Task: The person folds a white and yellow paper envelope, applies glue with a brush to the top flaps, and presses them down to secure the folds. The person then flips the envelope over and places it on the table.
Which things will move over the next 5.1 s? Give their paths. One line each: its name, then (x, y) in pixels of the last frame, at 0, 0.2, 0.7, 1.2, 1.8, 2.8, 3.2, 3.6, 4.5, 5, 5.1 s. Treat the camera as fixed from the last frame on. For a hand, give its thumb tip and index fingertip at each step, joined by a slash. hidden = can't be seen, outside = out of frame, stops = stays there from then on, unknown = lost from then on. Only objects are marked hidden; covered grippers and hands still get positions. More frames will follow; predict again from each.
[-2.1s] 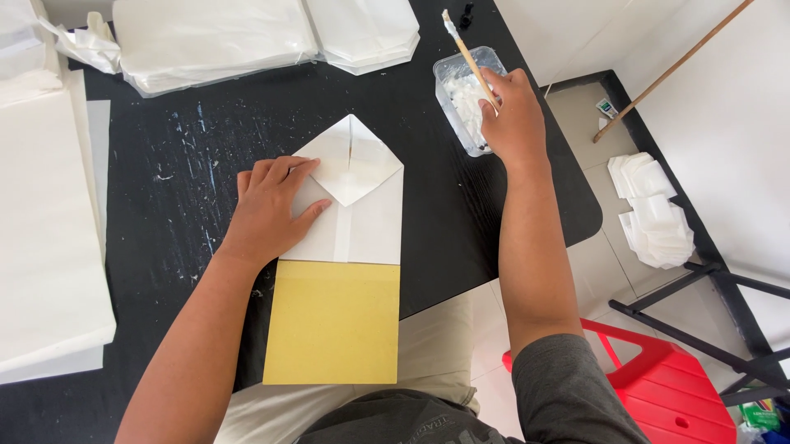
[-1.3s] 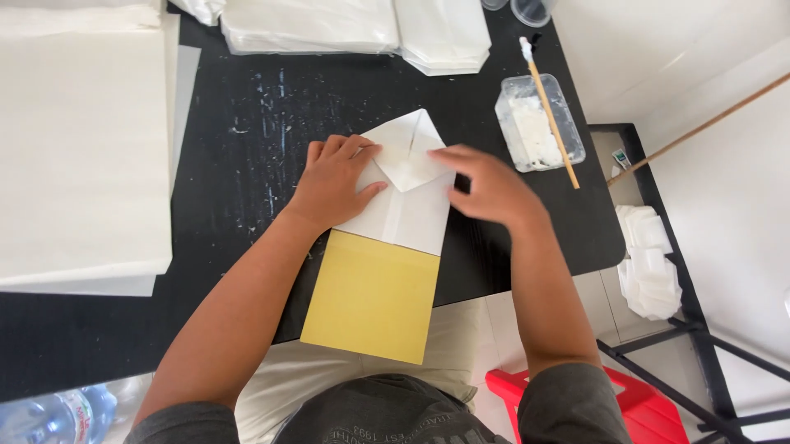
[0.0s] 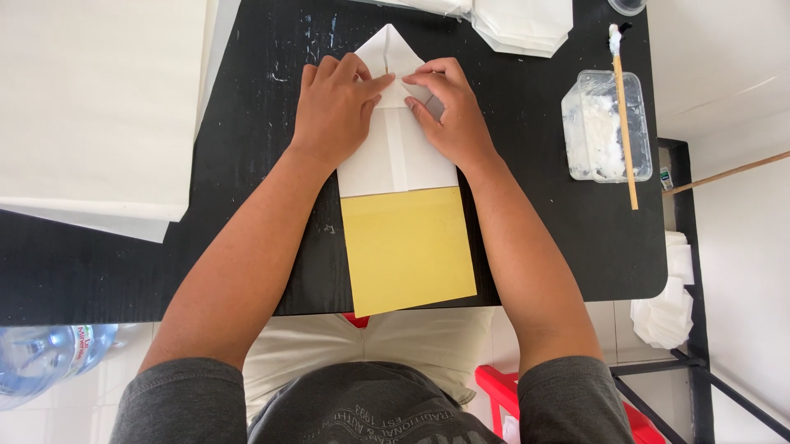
left hand: (370, 90)/(390, 76) (369, 90)/(390, 77) (355, 123)/(363, 106) (354, 110)/(349, 96) (349, 104)/(336, 117) (378, 139)/(377, 95) (376, 110)/(367, 103) (375, 114)/(362, 111) (381, 136)/(382, 95) (379, 132)/(375, 91) (380, 131)/(375, 93)
right hand: (409, 98)/(403, 82) (408, 104)/(401, 91) (415, 110)/(410, 107) (382, 118)/(375, 83) (410, 103)/(413, 75) (405, 128)/(404, 81) (415, 115)/(416, 79) (414, 128)/(412, 100) (400, 126)/(395, 86) (396, 136)/(391, 98) (406, 129)/(407, 100)

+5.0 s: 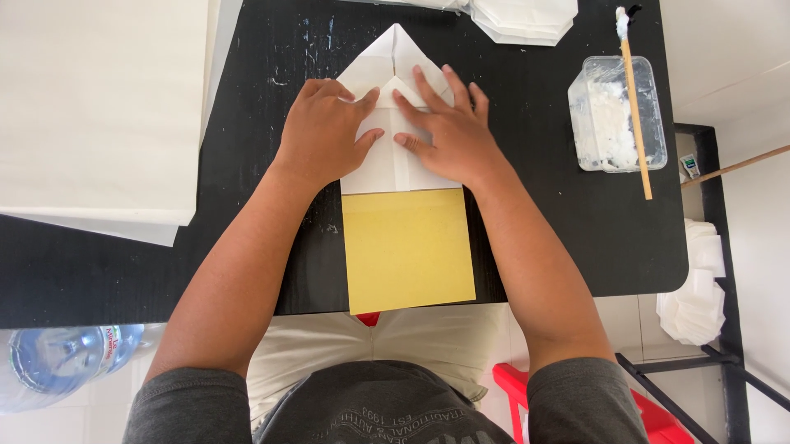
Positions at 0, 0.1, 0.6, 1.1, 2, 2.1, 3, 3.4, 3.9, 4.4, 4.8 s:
white and yellow paper envelope: (401, 176) (401, 176) (402, 176) (401, 175) (401, 178) (400, 176) (398, 178) (402, 203) (411, 231) stops
wooden glue brush: (634, 104) (634, 104) (634, 104) (634, 104) (634, 104) (634, 104) (581, 69) (599, 73) (629, 50) (553, 58) (516, 70)
left hand: (381, 131)/(376, 90) (382, 130)/(376, 92) (385, 114)/(370, 95) (399, 120)/(388, 82) (395, 146)/(399, 96) (394, 145)/(398, 93) (371, 97)/(362, 47) (382, 124)/(388, 78) (439, 169)/(435, 127) (459, 181)/(451, 123) (458, 182)/(451, 125)
right hand: (397, 134)/(391, 96) (407, 127)/(408, 98) (407, 109)/(407, 71) (418, 119)/(422, 72) (505, 73)/(508, 82) (580, 53)/(589, 60) (613, 96)/(567, 131) (582, 91)/(585, 68) (670, 45)/(620, 58) (509, 57)/(514, 54) (462, 76)/(469, 75)

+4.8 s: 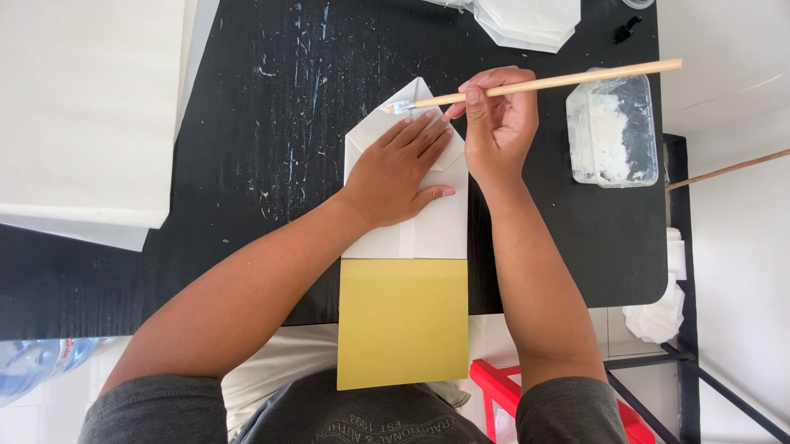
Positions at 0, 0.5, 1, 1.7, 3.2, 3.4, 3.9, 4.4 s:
wooden glue brush: (528, 85) (530, 88) (516, 91) (539, 84) (530, 100) (533, 99) (520, 100) (524, 95)

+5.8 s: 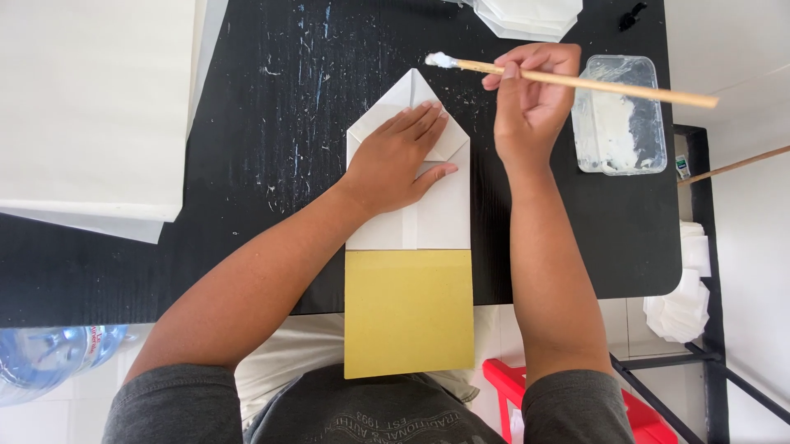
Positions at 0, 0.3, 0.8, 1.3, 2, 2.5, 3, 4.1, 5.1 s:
wooden glue brush: (565, 80) (560, 80) (550, 85) (526, 102) (545, 99) (712, 76) (741, 73) (550, 71) (567, 76)
left hand: (453, 167)/(444, 116) (447, 160)/(434, 112) (441, 160)/(430, 121) stops
right hand: (510, 62)/(526, 67) (501, 69)/(520, 53) (494, 80)/(509, 57) (480, 92)/(487, 72) (486, 94)/(494, 75) (740, 69)/(766, 39) (753, 69)/(741, 54) (479, 75)/(488, 62) (491, 82)/(500, 65)

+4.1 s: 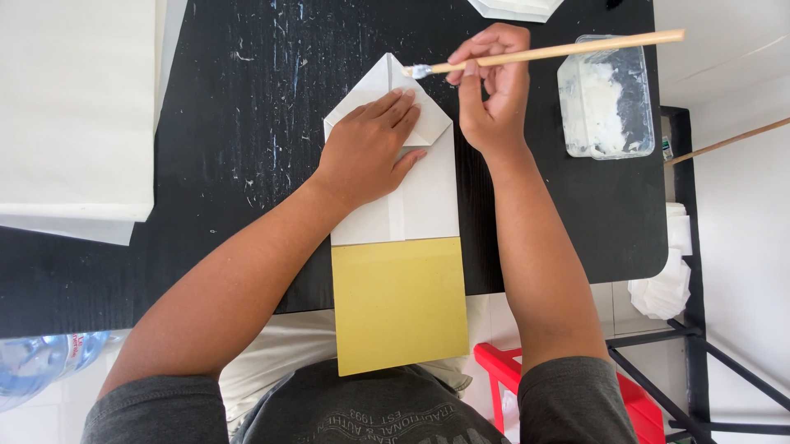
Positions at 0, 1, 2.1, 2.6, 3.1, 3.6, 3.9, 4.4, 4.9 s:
wooden glue brush: (539, 53) (557, 58) (526, 68) (497, 65) (493, 75) (518, 56) (612, 39) (732, 27) (631, 70)
left hand: (425, 150)/(416, 106) (423, 150)/(414, 110) (414, 143)/(408, 134) (431, 170)/(434, 120) (430, 170)/(434, 117) (427, 168)/(429, 118) stops
right hand: (465, 58)/(475, 44) (478, 66)/(487, 47) (461, 65)/(464, 49) (431, 69)/(435, 53) (445, 64)/(440, 49) (459, 51)/(458, 40) (560, 27)/outside (728, 31)/outside (630, 85)/(654, 53)

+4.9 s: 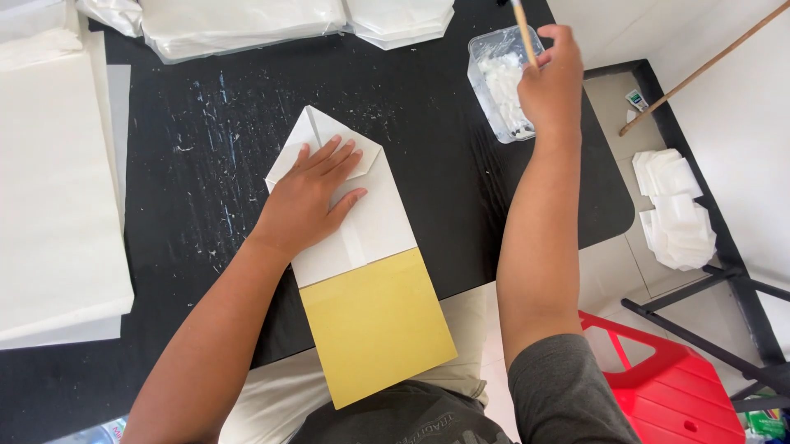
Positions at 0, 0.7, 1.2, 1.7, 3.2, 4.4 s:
wooden glue brush: (531, 52) (516, 57) (522, 71) stops
left hand: (361, 192)/(359, 152) (328, 157)/(326, 136) (322, 142)/(296, 92) (320, 139)/(318, 95) (310, 122)/(317, 83) (315, 177)/(317, 143)
right hand: (531, 66)/(539, 33) (513, 62)/(524, 43) (496, 40)/(514, 21) (350, 182)/(351, 152) (334, 170)/(324, 153) (332, 166)/(322, 135)

